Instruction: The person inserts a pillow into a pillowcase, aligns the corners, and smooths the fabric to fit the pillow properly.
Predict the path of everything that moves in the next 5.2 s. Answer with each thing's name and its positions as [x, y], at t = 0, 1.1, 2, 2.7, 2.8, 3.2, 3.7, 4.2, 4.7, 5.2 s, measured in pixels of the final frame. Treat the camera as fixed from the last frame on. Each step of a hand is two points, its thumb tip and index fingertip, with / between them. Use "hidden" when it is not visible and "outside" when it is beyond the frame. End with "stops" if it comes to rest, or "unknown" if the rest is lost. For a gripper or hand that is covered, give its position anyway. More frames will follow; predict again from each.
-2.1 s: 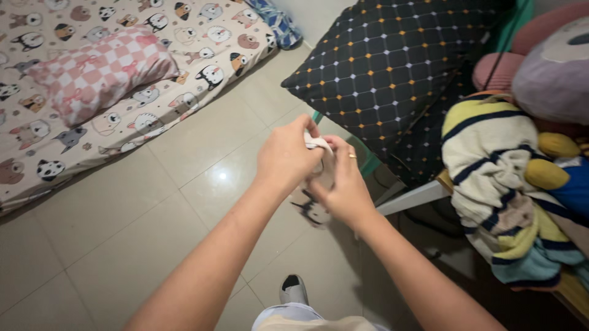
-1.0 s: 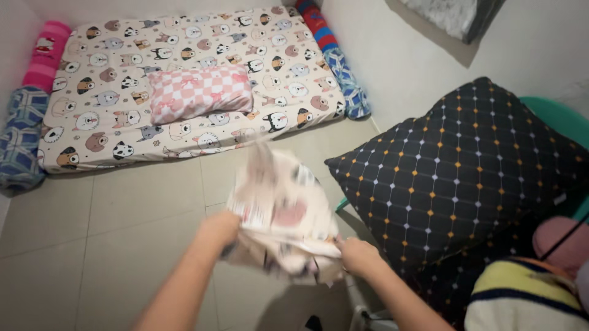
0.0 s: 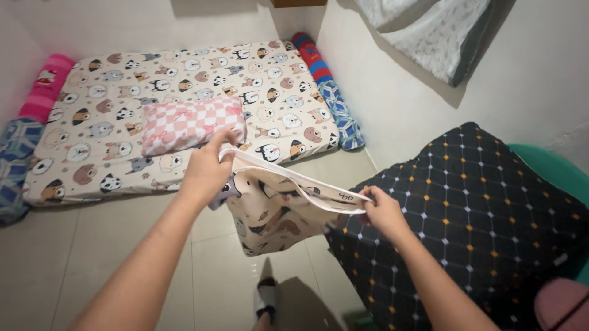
cream dog-print pillowcase: [281, 204] [310, 138] [374, 103] [324, 126] [315, 132] [292, 157] [283, 153] [292, 145] [299, 143] [330, 99]
black diamond-pattern pillow: [456, 225] [455, 220] [407, 198] [381, 192] [375, 195] [369, 202] [389, 199] [390, 192] [395, 162] [426, 111]
left hand: [231, 155]/[231, 151] [287, 148]/[293, 121] [347, 118]/[367, 96] [294, 152]/[310, 130] [295, 157]/[308, 131] [288, 168]/[298, 143] [290, 169]/[296, 145] [292, 165]/[300, 139] [303, 132]/[305, 112] [360, 9]/[367, 8]
right hand: [368, 204]/[363, 198] [347, 214]/[350, 203] [361, 134]/[357, 125] [355, 115]/[361, 110] [345, 123]/[352, 119] [334, 143]/[336, 127] [332, 233]/[306, 218] [330, 233]/[302, 208] [356, 154]/[348, 142] [414, 28]/[408, 15]

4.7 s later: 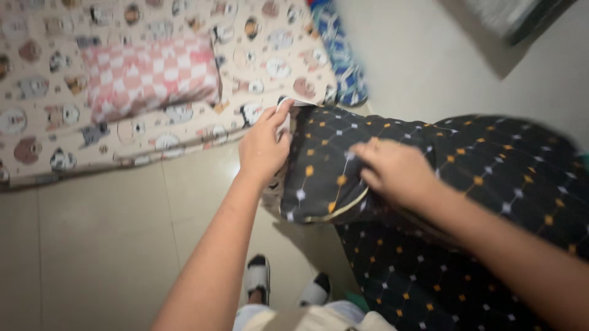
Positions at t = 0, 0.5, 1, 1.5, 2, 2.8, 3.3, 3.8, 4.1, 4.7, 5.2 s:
cream dog-print pillowcase: [279, 152] [337, 113] outside [515, 153] [575, 163] outside outside outside outside outside outside
black diamond-pattern pillow: [414, 175] [549, 148] outside [452, 238] [432, 231] outside outside outside outside [549, 262] [523, 244]
left hand: [286, 134]/[290, 101] outside outside [500, 171]/[505, 174] [532, 191]/[559, 188] outside outside outside outside [501, 118]/[528, 105] [446, 105]/[428, 100]
right hand: [364, 175]/[355, 154] outside outside [515, 239]/[499, 219] [493, 174]/[482, 184] outside outside outside outside outside outside

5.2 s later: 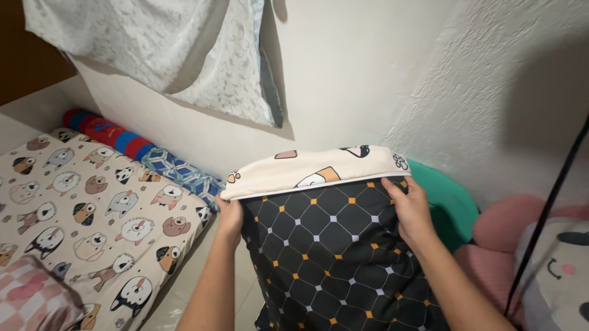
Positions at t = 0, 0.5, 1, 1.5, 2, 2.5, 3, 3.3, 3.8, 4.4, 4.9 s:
cream dog-print pillowcase: [318, 170] [324, 162] [313, 162] [309, 164] [310, 166] [303, 173] [314, 161] [313, 168] [316, 171] [304, 169] [292, 165]
black diamond-pattern pillow: [336, 257] [351, 250] [340, 253] [334, 249] [343, 248] [338, 252] [344, 254] [346, 254] [345, 254] [343, 255] [335, 248]
left hand: [233, 192]/[225, 192] [249, 187]/[241, 178] [240, 191]/[236, 183] [236, 190]/[238, 184] [238, 192]/[242, 187] [238, 202]/[241, 198] [255, 187]/[250, 176] [260, 203]/[241, 190] [275, 226]/[262, 202] [199, 227]/[201, 220] [139, 281]/[133, 240]
right hand: [385, 181]/[385, 170] [319, 223]/[318, 195] [315, 236]/[314, 203] [367, 188]/[370, 180] [277, 316]/[271, 305] outside [265, 222]/[273, 175] [290, 222]/[292, 185] [298, 215]/[304, 176] [295, 208]/[290, 181] [283, 208]/[261, 206]

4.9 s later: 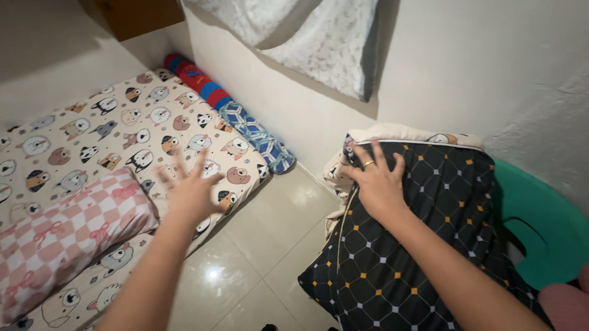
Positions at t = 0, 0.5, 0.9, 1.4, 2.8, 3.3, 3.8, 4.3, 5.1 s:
cream dog-print pillowcase: [387, 138] [391, 140] [407, 143] [412, 144] [384, 146] [412, 145] [407, 152] [382, 159] [393, 168]
black diamond-pattern pillow: [414, 234] [418, 240] [422, 238] [420, 234] [420, 241] [425, 245] [424, 253] [420, 249] [426, 259]
left hand: [222, 210]/[223, 173] [297, 166]/[284, 164] [366, 162]/[353, 143] [355, 160]/[345, 157] [333, 163]/[339, 153] [358, 178]/[360, 174] [399, 188]/[403, 177] [365, 203]/[358, 194] [388, 198]/[397, 173]
right hand: [365, 181]/[343, 173] [370, 184]/[360, 157] [372, 201]/[377, 164] [364, 218]/[365, 183] [411, 201]/[408, 173] [396, 204]/[388, 174] [375, 187]/[381, 163] [396, 187]/[400, 169] [395, 205]/[396, 195]

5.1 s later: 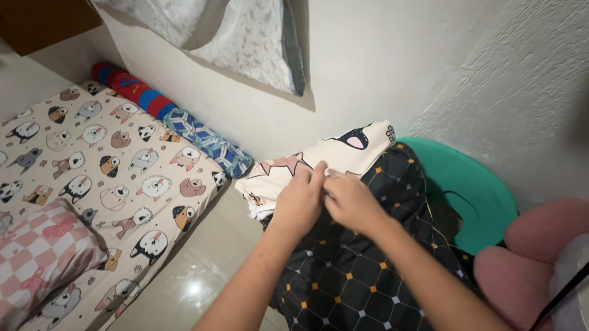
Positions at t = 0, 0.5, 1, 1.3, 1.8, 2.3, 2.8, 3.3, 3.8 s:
cream dog-print pillowcase: [318, 161] [304, 159] [288, 162] [280, 165] [307, 165] [283, 161] [290, 123] [293, 42] [298, 85]
black diamond-pattern pillow: [359, 248] [357, 237] [384, 262] [380, 265] [378, 273] [365, 262] [316, 267] [319, 217] [318, 211]
left hand: [317, 192]/[322, 166] [325, 180]/[327, 163] [338, 138]/[347, 117] [334, 135]/[343, 115] [355, 184]/[363, 164] [324, 161]/[325, 139] [286, 125]/[293, 114] [260, 29]/[266, 20] [291, 91]/[295, 79]
right hand: [325, 198]/[325, 188] [379, 162]/[387, 150] [348, 185]/[360, 147] [343, 183]/[344, 142] [361, 150]/[352, 161] [343, 192]/[356, 166] [283, 203]/[290, 152] [259, 145]/[277, 146] [338, 125]/[333, 106]

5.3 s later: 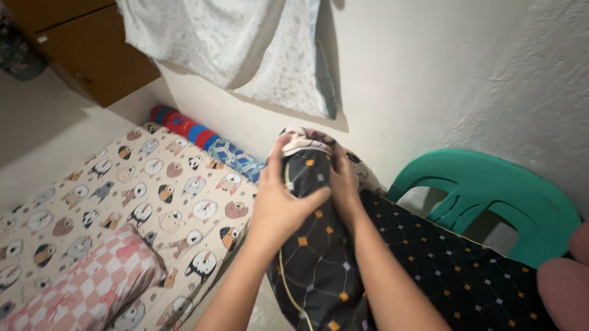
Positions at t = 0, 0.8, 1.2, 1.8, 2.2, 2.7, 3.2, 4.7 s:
cream dog-print pillowcase: [308, 143] [310, 89] [329, 65] [255, 73] [311, 100] [321, 111] [300, 106] [419, 183]
black diamond-pattern pillow: [318, 248] [318, 224] [318, 206] [234, 218] [201, 231] [239, 233] [263, 225] [407, 272]
left hand: [311, 185]/[284, 140] [281, 119]/[283, 93] [272, 96]/[267, 71] [220, 107]/[214, 82] [211, 118]/[203, 95] [231, 159]/[232, 138] [230, 144]/[219, 119] [351, 191]/[340, 168]
right hand: [321, 156]/[325, 142] [346, 159]/[351, 152] [368, 176]/[372, 153] [276, 137]/[298, 87] [358, 150]/[373, 140] [361, 50]/[355, 31] [368, 141]/[341, 146] [473, 215]/[482, 201]

